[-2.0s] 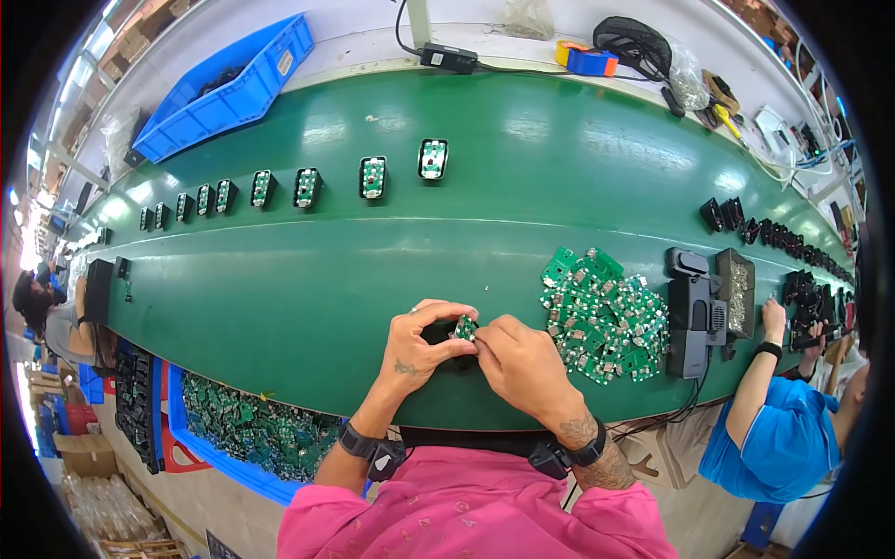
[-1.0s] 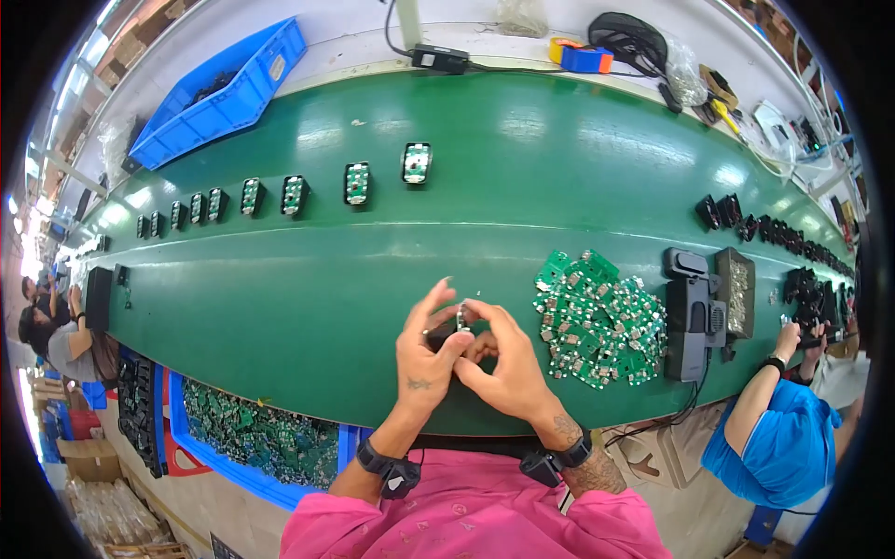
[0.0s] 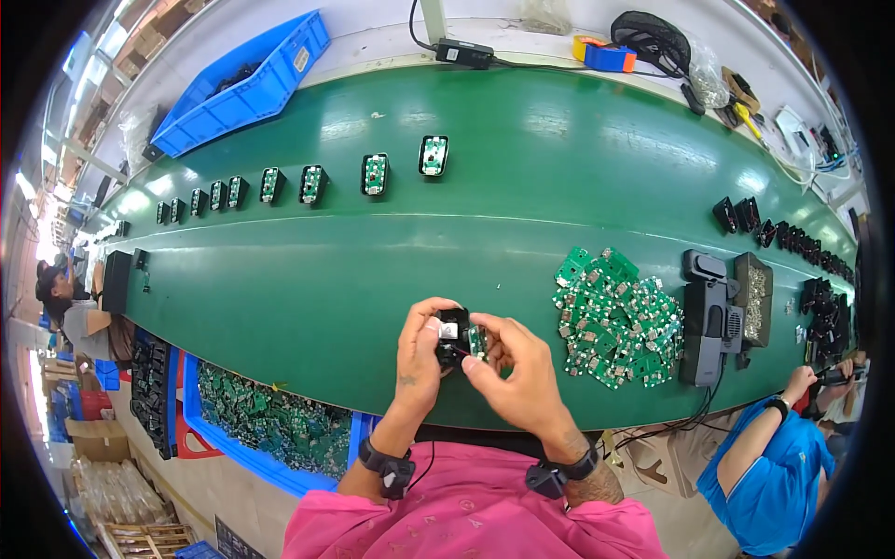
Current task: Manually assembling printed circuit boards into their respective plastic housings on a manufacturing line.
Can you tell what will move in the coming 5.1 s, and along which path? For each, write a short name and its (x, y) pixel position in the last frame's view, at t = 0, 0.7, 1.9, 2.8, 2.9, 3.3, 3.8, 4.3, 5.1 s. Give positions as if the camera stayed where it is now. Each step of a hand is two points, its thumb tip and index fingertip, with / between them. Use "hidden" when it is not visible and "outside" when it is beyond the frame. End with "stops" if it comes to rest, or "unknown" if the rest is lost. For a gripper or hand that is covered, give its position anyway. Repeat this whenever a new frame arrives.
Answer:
black plastic housing: (450, 337) (449, 360) (498, 357) (513, 358) (513, 357) (513, 356) (513, 349) (518, 351) (515, 344)
green circuit board: (475, 341) (503, 312) stops
green circuit board: hidden hidden (521, 378) (517, 375) (516, 373) (509, 367) (519, 358) (521, 363) (528, 356)
left hand: (435, 324)/(451, 307) (445, 355)/(458, 335) (505, 378)/(511, 370) (511, 383)/(516, 333) (511, 383)/(515, 332) (513, 376)/(517, 334) (514, 371)/(512, 327) (512, 369)/(523, 323) (511, 373)/(529, 334)
right hand: (470, 365)/(474, 321) (469, 364)/(470, 355) (535, 384)/(534, 359) (530, 376)/(535, 359) (528, 376)/(534, 358) (518, 374)/(522, 360) (529, 373)/(533, 368) stops

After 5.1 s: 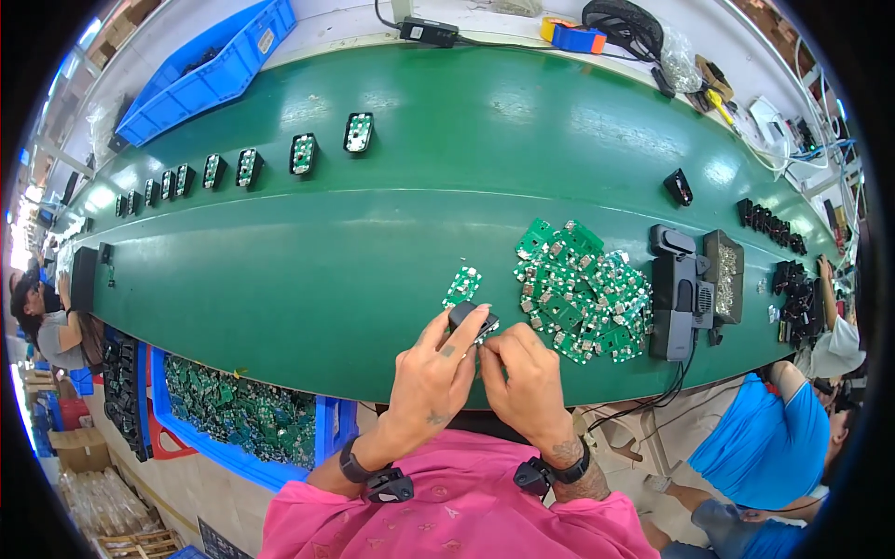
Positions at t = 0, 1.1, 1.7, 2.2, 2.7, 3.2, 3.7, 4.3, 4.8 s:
black plastic housing: (470, 320) (475, 350) (484, 343) (481, 338) (464, 324) (468, 338) (402, 198) (355, 134) (355, 134)
green circuit board: (485, 333) (472, 360) (482, 349) (479, 342) (464, 324) (430, 255) (402, 198) (356, 133) (356, 133)
black plastic housing: (678, 187) (678, 187) (678, 187) (678, 187) (678, 187) (678, 187) (678, 187) (678, 187) (657, 180)
left hand: (468, 351)/(484, 309) (454, 351)/(476, 313) (469, 346)/(478, 307) (465, 328)/(470, 297) (456, 313)/(464, 289) (464, 345)/(462, 327) (373, 310)/(368, 290) (372, 326)/(373, 316) (372, 328)/(369, 315)
right hand: (484, 354)/(488, 351) (473, 366)/(479, 371) (489, 343)/(501, 356) (483, 332)/(483, 299) (474, 333)/(475, 287) (480, 350)/(479, 312) (414, 192)/(409, 173) (480, 120)/(496, 107) (653, 198)/(666, 188)

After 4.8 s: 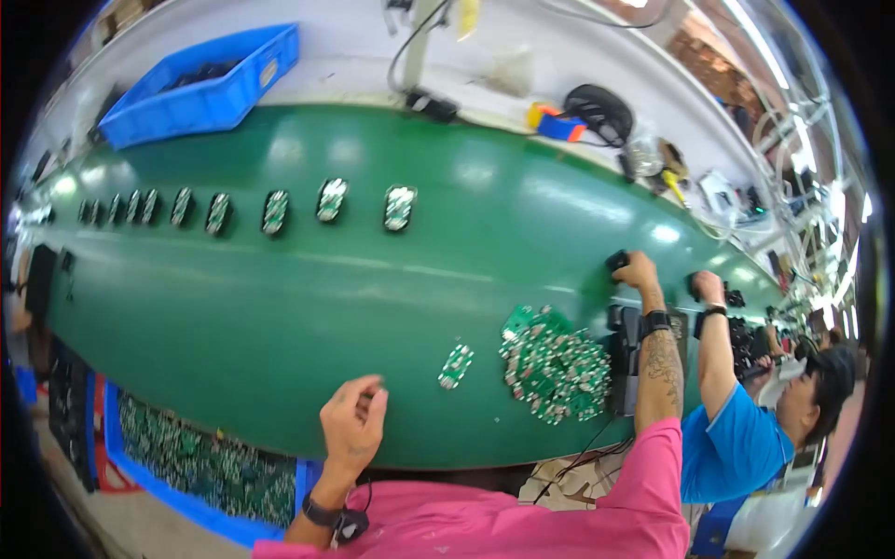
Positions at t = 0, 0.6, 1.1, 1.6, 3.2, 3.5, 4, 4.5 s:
green circuit board: (456, 365) (456, 365) (454, 382) (430, 419) (458, 406) (461, 418) (480, 415) (434, 417)
black plastic housing: (620, 263) (400, 388) (403, 387) (417, 388) (449, 389) (454, 399) (465, 402) (428, 408)
left hand: (376, 393)/(373, 381) (422, 416)/(391, 357) (408, 397)/(403, 356) (429, 406)/(426, 353) (452, 417)/(459, 377) (454, 429)/(471, 392) (459, 433)/(489, 399) (434, 429)/(421, 385)
right hand: (612, 276)/(623, 267) (460, 381)/(460, 340) (465, 388)/(471, 378) (438, 422)/(432, 411) (470, 417)/(473, 412) (471, 429)/(474, 426) (480, 430)/(483, 427) (457, 411)/(463, 402)

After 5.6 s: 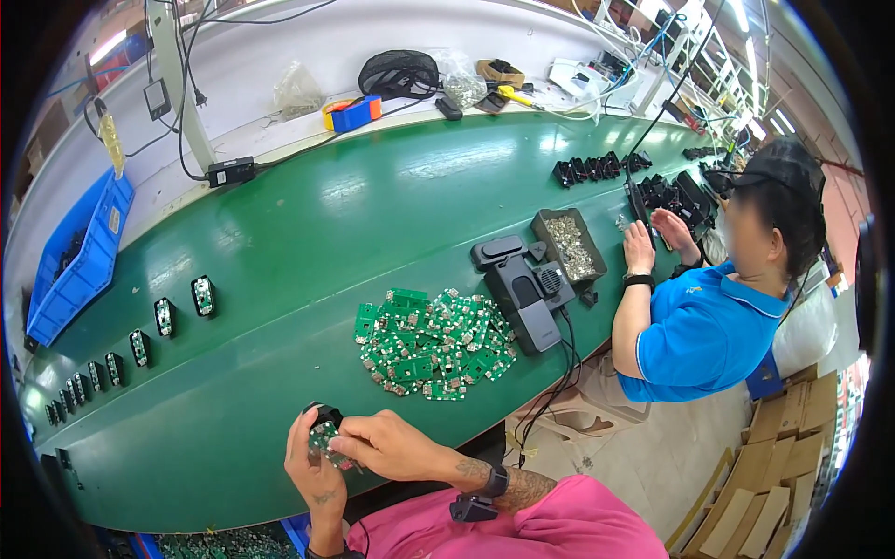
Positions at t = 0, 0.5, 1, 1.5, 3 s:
green circuit board: (326, 439) (326, 431) (330, 433) (278, 352) (234, 298)
black plastic housing: (324, 430) (323, 427) (329, 430) (279, 351) (235, 300)
left hand: (327, 433)/(309, 409) (326, 449)/(311, 410) (323, 435)/(314, 414) (264, 350)/(266, 330) (237, 323)/(235, 287)
right hand: (336, 445)/(349, 451) (335, 432)/(352, 439) (332, 429)/(318, 402) (320, 415)/(316, 381) (328, 446)/(325, 438)

